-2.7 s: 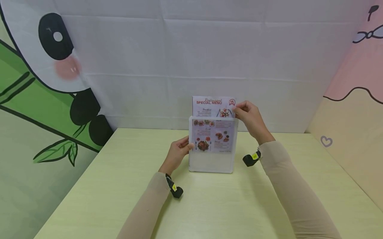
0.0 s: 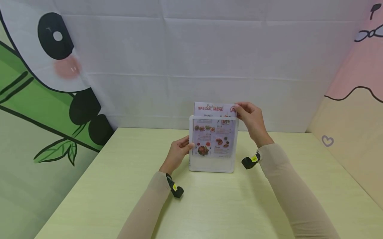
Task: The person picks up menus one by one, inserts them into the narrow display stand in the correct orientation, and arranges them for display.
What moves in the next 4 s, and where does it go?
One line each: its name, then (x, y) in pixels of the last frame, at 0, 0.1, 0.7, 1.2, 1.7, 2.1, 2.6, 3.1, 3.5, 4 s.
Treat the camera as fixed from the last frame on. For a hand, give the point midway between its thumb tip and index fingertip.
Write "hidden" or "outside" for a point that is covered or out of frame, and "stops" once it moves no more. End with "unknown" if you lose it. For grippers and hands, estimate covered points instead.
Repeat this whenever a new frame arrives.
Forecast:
printed special menu card: (214, 130) (214, 130) (213, 134) (213, 136) (212, 138) (212, 138) (212, 139) (212, 140) (213, 142) (212, 144)
right hand: (229, 106) (229, 106) (228, 109) (227, 112) (226, 113) stops

